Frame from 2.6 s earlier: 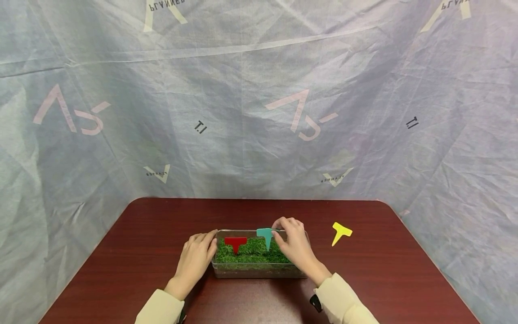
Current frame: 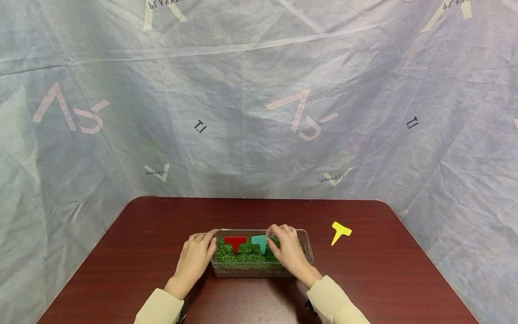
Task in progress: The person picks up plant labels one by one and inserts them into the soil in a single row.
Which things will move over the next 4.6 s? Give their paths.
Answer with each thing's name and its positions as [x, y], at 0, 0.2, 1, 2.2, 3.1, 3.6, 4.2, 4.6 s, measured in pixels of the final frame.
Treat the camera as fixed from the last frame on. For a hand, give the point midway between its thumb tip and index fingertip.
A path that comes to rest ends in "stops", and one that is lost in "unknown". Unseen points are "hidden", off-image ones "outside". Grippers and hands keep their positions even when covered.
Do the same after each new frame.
right hand: [266, 239] [266, 239] [266, 239] [266, 239] [272, 234] [287, 225] [313, 221] [326, 224]

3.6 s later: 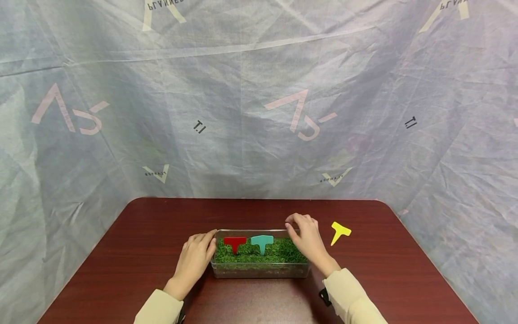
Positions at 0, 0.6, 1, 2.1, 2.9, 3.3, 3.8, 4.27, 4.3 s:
right hand: [286, 225] [312, 221] [325, 224] [340, 231] [342, 232] [344, 234] [346, 235] stops

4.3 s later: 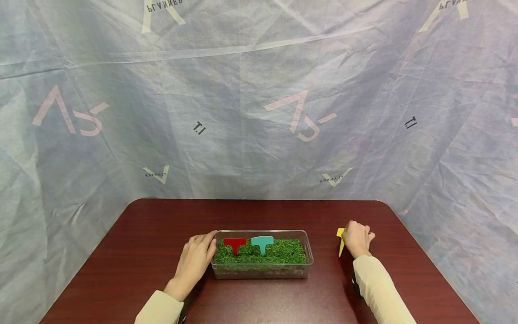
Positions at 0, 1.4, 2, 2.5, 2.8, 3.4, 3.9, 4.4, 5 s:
yellow T-shaped plant label: [343, 237] [329, 221] [317, 217] [309, 217] [304, 223] [294, 235] [291, 238] [289, 242] [288, 242]
right hand: [349, 234] [332, 217] [321, 213] [313, 214] [307, 219] [297, 230] [294, 235] [291, 239] [290, 239]

